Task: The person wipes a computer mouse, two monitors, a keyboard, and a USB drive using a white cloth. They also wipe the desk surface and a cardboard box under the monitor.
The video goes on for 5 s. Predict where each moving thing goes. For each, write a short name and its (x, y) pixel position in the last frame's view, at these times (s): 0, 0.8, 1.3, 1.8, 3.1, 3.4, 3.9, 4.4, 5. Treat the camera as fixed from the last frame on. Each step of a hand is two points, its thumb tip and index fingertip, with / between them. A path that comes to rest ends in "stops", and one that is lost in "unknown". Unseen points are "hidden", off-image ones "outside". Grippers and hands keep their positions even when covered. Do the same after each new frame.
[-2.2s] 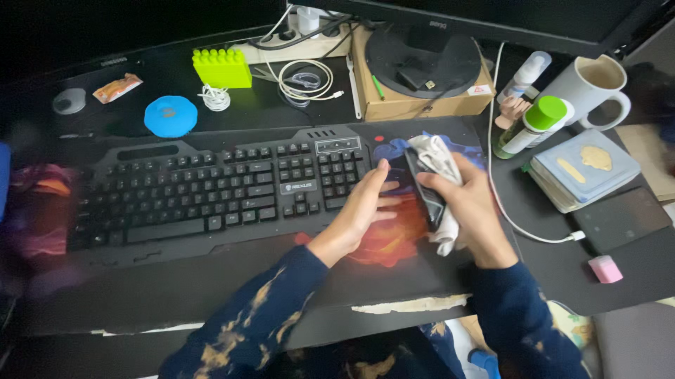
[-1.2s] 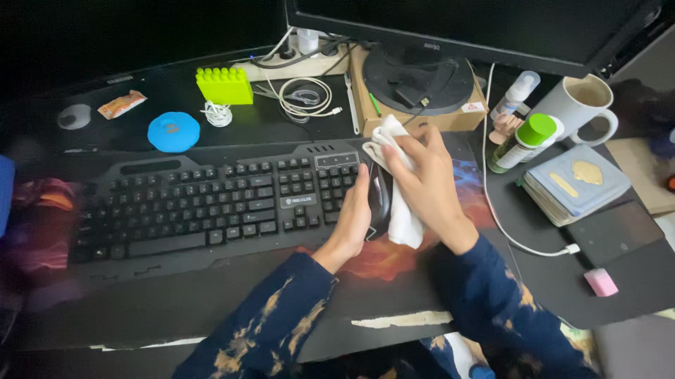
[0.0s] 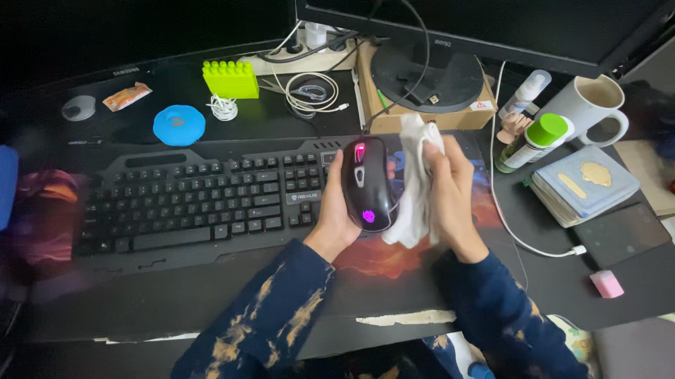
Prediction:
black wired gaming mouse: (367, 184) (369, 179) (355, 169) (374, 197) (366, 208) (357, 157) (359, 199) (355, 166) hidden
white cloth: (416, 181) (417, 170) (376, 218) (383, 157) (360, 160) (357, 189) (349, 159) (356, 204) (355, 168)
left hand: (338, 152)/(380, 153) (339, 150)/(378, 150) (320, 139)/(368, 141) (351, 153)/(386, 152) (330, 153)/(377, 152) (330, 154)/(369, 155) (338, 164)/(360, 156) (331, 149)/(360, 154) (337, 162)/(355, 144)
right hand: (430, 146)/(415, 146) (421, 157)/(418, 139) (380, 246)/(371, 229) (379, 156)/(386, 119) (350, 176)/(352, 153) (352, 209)/(350, 186) (339, 170)/(340, 139) (348, 228)/(342, 204) (343, 184)/(344, 151)

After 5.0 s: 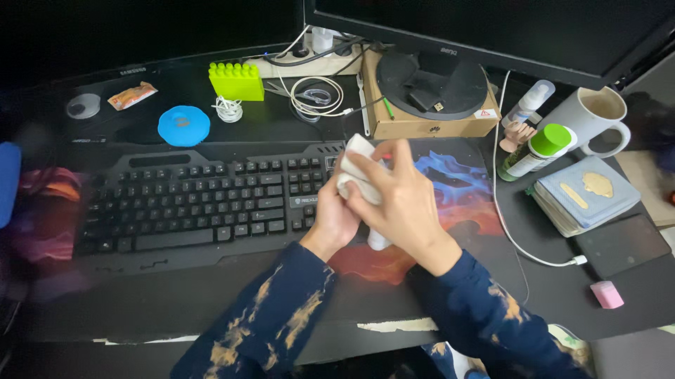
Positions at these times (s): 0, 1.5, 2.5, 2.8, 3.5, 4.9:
white cloth: (361, 174) (401, 194) (405, 178) (378, 197) (376, 188) (376, 184)
left hand: (342, 167)/(360, 149) (325, 146)/(373, 140) (336, 148)/(380, 147) (328, 147)/(369, 143) (332, 154)/(366, 147) (333, 152)/(373, 146)
right hand: (349, 189)/(351, 156) (401, 195)/(407, 172) (421, 166)/(416, 139) (391, 201)/(373, 178) (384, 186)/(372, 161) (389, 192)/(374, 172)

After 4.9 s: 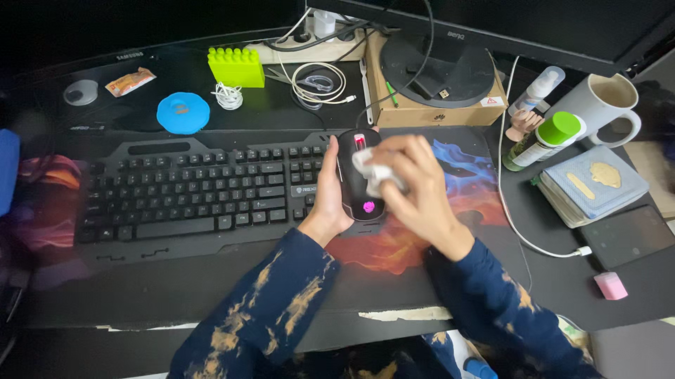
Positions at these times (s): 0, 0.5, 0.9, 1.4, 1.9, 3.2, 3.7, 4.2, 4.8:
black wired gaming mouse: (359, 177) (364, 171) (369, 199) (374, 193) (371, 145) (367, 181) (368, 172) (365, 173) (357, 165)
white cloth: (376, 174) (397, 199) (370, 165) (381, 157) (438, 178) (379, 150) (408, 160) (397, 171) (402, 190)
left hand: (331, 140)/(373, 134) (331, 143)/(374, 146) (354, 157)/(381, 151) (359, 150)/(390, 161) (321, 141)/(379, 147) (345, 145)/(377, 156) (336, 143)/(372, 146) (337, 142)/(368, 142) (327, 140)/(365, 140)
right hand: (390, 182)/(374, 161) (373, 235)/(351, 216) (385, 177)/(367, 148) (391, 154)/(370, 133) (357, 203)/(354, 186) (391, 142)/(371, 121) (412, 134)/(414, 112) (399, 144)/(396, 124) (411, 184)/(406, 154)

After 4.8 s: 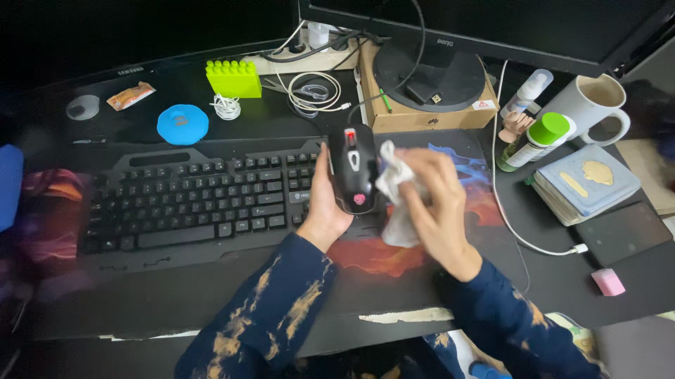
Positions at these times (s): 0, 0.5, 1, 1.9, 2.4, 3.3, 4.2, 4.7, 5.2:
black wired gaming mouse: (353, 168) (352, 161) (354, 200) (424, 204) (421, 223) (415, 210) stops
white cloth: (397, 192) (371, 200) (415, 156) (496, 170) (419, 179) outside outside outside outside
left hand: (323, 146)/(361, 145) (324, 147)/(359, 146) (336, 156)/(360, 153) (403, 178)/(413, 182) (402, 187)/(386, 176) (401, 161)/(389, 158) (336, 49)/(339, 55) (342, 47)/(347, 44) (342, 48)/(346, 50)
right hand: (406, 185)/(400, 156) (361, 219)/(345, 194) (356, 170)/(338, 145) (503, 160)/(524, 135) (413, 190)/(414, 164) outside outside outside outside

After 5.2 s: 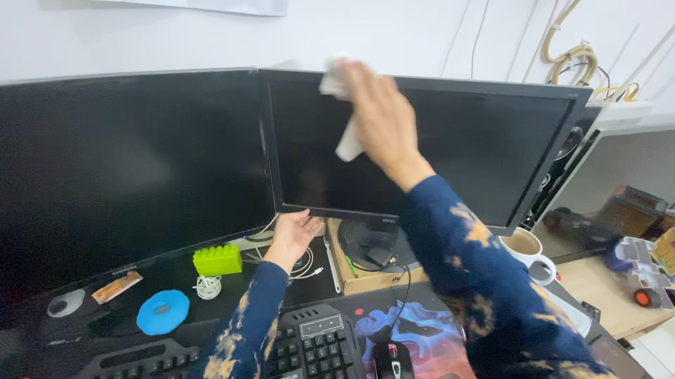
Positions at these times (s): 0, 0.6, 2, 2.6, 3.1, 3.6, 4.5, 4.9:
white cloth: (342, 100) (327, 88) (284, 179) (272, 117) (291, 202) (326, 210) (338, 204) (380, 209)
left hand: (305, 211)/(309, 210) (298, 222)/(302, 214) (294, 232)/(296, 211) (293, 233)/(294, 213) (288, 233)/(300, 224) (281, 232)/(289, 234) (284, 218)/(297, 220) (301, 219)/(309, 215)
right hand: (367, 104)/(350, 62) (326, 70)/(328, 50) (299, 201)/(275, 187) (288, 141)/(262, 113) (305, 222)/(277, 206) (322, 238)/(320, 231) (335, 231)/(329, 227) (379, 232)/(367, 226)

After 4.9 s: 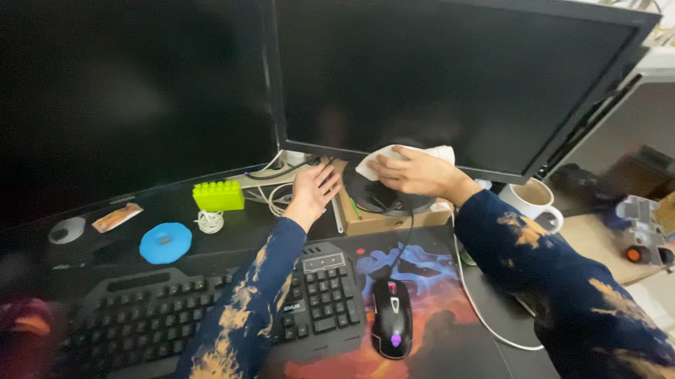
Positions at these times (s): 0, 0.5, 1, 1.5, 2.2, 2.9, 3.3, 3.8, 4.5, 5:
white cloth: (401, 158) (400, 131) (458, 19) (430, 2) (477, 6) (590, 54) (562, 102) (486, 161) (415, 129) (321, 143)
left hand: (317, 166)/(325, 163) (335, 171)/(334, 159) (339, 164)/(340, 160) (338, 162)/(333, 165) (337, 160)/(333, 164) (338, 159)/(334, 160) (339, 159)/(334, 159) (342, 158)/(338, 159) (327, 164)/(333, 149) (290, 175)/(301, 165)
right hand: (398, 182)/(385, 175) (406, 154)/(382, 134) (469, 46)/outside (444, 12)/outside (482, 23)/outside (647, 12)/outside (599, 81)/(637, 63) (484, 161)/(544, 159) (411, 158)/(400, 115) (316, 164)/(291, 144)

